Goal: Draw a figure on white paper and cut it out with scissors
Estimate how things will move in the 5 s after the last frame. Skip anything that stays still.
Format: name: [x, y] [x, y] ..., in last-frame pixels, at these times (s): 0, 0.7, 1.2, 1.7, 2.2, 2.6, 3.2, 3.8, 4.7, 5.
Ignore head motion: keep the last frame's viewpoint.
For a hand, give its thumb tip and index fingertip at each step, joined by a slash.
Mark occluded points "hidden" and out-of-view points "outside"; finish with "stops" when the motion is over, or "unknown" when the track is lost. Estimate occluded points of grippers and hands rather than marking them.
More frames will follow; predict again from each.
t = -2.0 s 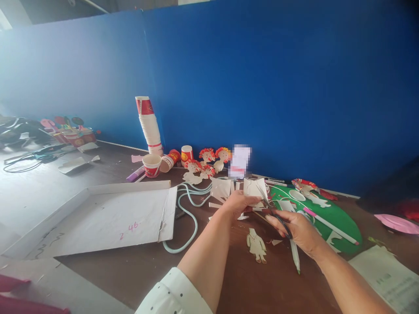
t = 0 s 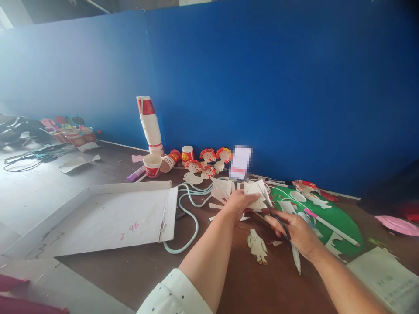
right hand: [268, 217]/[261, 211] [268, 216]/[261, 215] [268, 217]/[261, 212] [268, 215]/[261, 211] [270, 216]/[262, 215] [270, 216]/[262, 213] [270, 220]/[263, 216] [270, 218]/[263, 213] [270, 216]/[271, 226] [270, 218]/[271, 226]

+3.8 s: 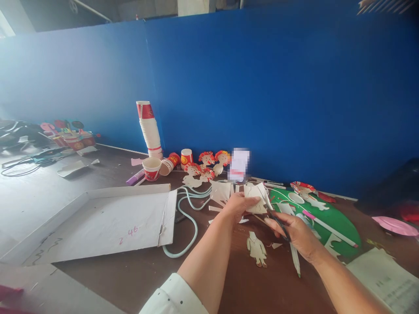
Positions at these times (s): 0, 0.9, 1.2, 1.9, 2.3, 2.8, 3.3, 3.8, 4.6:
right hand: [268, 220]/[261, 215] [268, 218]/[270, 228] [268, 220]/[270, 229] [267, 221]/[271, 231] [266, 219]/[268, 228] [267, 219]/[270, 230] [265, 218]/[266, 226] [266, 217]/[273, 232] [266, 218]/[272, 231]

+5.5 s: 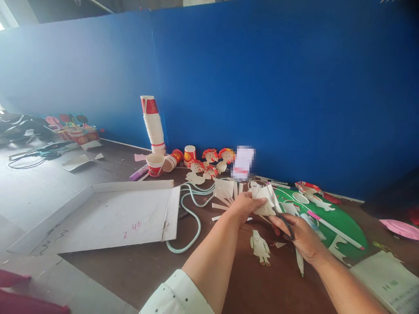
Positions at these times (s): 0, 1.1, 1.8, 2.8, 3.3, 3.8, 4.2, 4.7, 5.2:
black-handled scissors: [280, 215] [280, 214] [280, 215] [280, 215] [273, 215] [286, 193] [275, 194] stops
white paper piece with drawn figure: [263, 200] [263, 199] [263, 199] [262, 199] [253, 192] [256, 192] stops
left hand: [269, 198]/[264, 199] [269, 198]/[265, 199] [269, 199]/[264, 199] [269, 200]/[265, 200] [255, 186]/[252, 186] [262, 189]/[258, 188] [263, 192]/[260, 192] [262, 193]/[260, 193] [261, 190]/[260, 188]
right hand: [271, 219]/[279, 231] [271, 219]/[279, 232] [271, 219]/[278, 232] [269, 216]/[279, 233] [269, 219]/[262, 213] [274, 197]/[276, 187] [264, 194]/[265, 186] stops

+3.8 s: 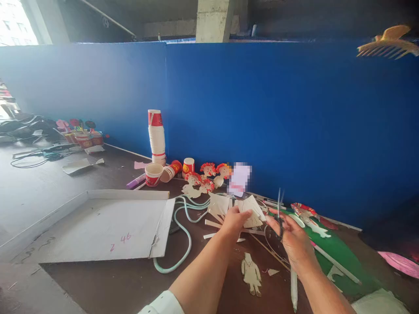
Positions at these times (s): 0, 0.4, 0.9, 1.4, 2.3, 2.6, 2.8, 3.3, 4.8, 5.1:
black-handled scissors: [280, 215] [269, 214] [272, 213] [271, 213] [273, 212] [272, 214] [269, 217] [265, 224] stops
left hand: [256, 208]/[253, 207] [257, 211]/[255, 211] [256, 213]/[254, 212] [256, 210]/[255, 207] [258, 214]/[255, 214] [249, 203]/[248, 203] [244, 200]/[245, 200] [243, 200]/[245, 200] [255, 208]/[254, 206] [254, 206]/[253, 205]
right hand: [268, 218]/[271, 207] [258, 214]/[260, 205] [260, 213]/[261, 204] [261, 212]/[262, 203] [263, 214]/[263, 205] [265, 217]/[261, 211] [265, 225]/[260, 216] [263, 228]/[254, 225] [259, 227]/[260, 237] [258, 225]/[258, 235]

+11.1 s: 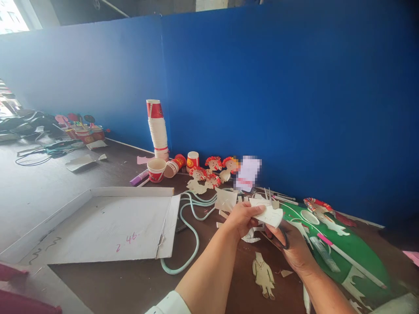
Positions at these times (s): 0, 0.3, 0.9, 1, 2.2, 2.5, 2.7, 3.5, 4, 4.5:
white paper piece with drawn figure: [268, 214] [268, 213] [267, 213] [266, 213] [263, 213] [261, 213] [262, 213] [260, 214] stops
right hand: [267, 224]/[272, 234] [267, 225]/[271, 234] [267, 225]/[273, 234] [268, 225]/[272, 234] [271, 226]/[270, 233] [270, 227]/[271, 237] [271, 228]/[264, 227] [271, 230]/[278, 243] stops

